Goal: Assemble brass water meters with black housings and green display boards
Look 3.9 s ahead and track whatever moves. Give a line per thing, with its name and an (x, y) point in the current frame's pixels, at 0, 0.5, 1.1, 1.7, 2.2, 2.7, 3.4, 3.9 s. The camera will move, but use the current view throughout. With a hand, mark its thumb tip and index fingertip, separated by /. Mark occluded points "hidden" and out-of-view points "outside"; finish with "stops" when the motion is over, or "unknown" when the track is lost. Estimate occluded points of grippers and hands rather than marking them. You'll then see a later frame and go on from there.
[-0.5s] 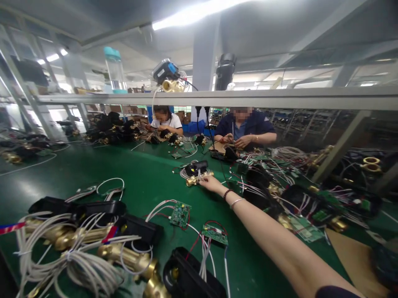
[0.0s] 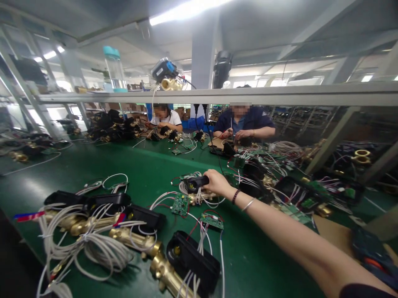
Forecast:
brass water meter with black housing and coiled cable: (199, 187) (355, 196) hidden hidden hidden hidden hidden hidden
right hand: (204, 186)/(203, 181) (381, 200)/outside unknown

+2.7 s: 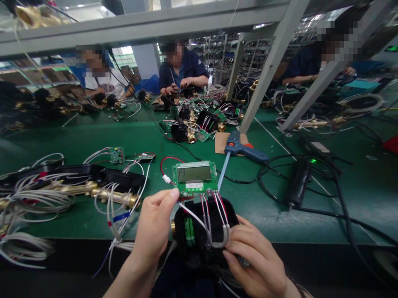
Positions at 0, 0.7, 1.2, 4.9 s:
green LCD display board: (195, 177) (195, 182) (193, 183) (195, 196)
left hand: (178, 189)/(184, 201) (175, 195)/(177, 212) (173, 196)/(175, 213) (174, 207)/(169, 234)
right hand: (231, 247)/(226, 251) (231, 248)/(226, 253) (238, 261)/(229, 252) (225, 214)/(219, 225)

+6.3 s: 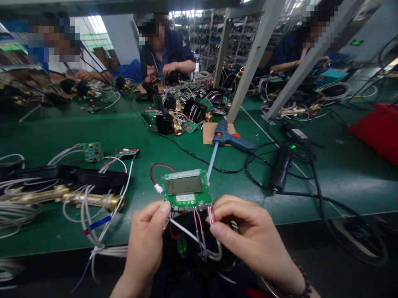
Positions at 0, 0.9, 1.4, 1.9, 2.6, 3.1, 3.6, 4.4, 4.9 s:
brass water meter with black housing and coiled cable: (194, 238) (194, 238) (194, 238) (194, 238) (200, 241) (199, 225) (194, 240) (191, 237) (191, 233)
green LCD display board: (186, 190) (189, 195) (187, 192) (188, 193) (200, 180) (203, 163) (212, 170) (196, 191) (202, 188)
left hand: (168, 202)/(171, 216) (169, 208)/(174, 231) (167, 207)/(170, 223) (168, 209)/(175, 223) (194, 225)/(194, 221) (169, 208)/(168, 223) outside/(216, 270) unknown
right hand: (208, 222)/(210, 231) (213, 208)/(214, 226) (213, 212)/(210, 226) (213, 211)/(213, 227) (221, 198)/(217, 209) (223, 184)/(214, 190) (228, 193)/(221, 195) (222, 214)/(213, 212) (226, 214)/(218, 215)

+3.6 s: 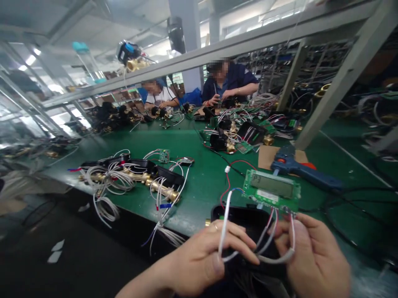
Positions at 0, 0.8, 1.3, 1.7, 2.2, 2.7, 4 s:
brass water meter with black housing and coiled cable: (249, 240) (243, 243) (243, 239) (246, 231) (246, 225) (252, 235) (257, 245)
green LCD display board: (272, 190) (251, 205) (257, 204) (258, 203) (249, 196) (258, 207) (253, 210)
right hand: (291, 217)/(281, 219) (280, 237)/(269, 231) (285, 239)/(275, 236) (288, 244)/(273, 237) (270, 246)/(256, 254) (288, 233)/(282, 236) (278, 226)/(280, 246)

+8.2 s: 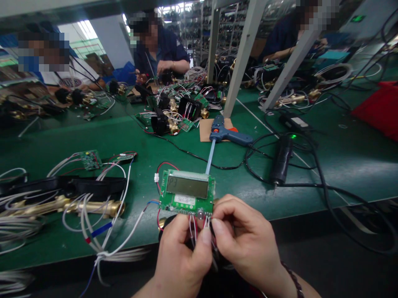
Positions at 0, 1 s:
left hand: (204, 223)/(204, 239) (204, 228)/(210, 229)

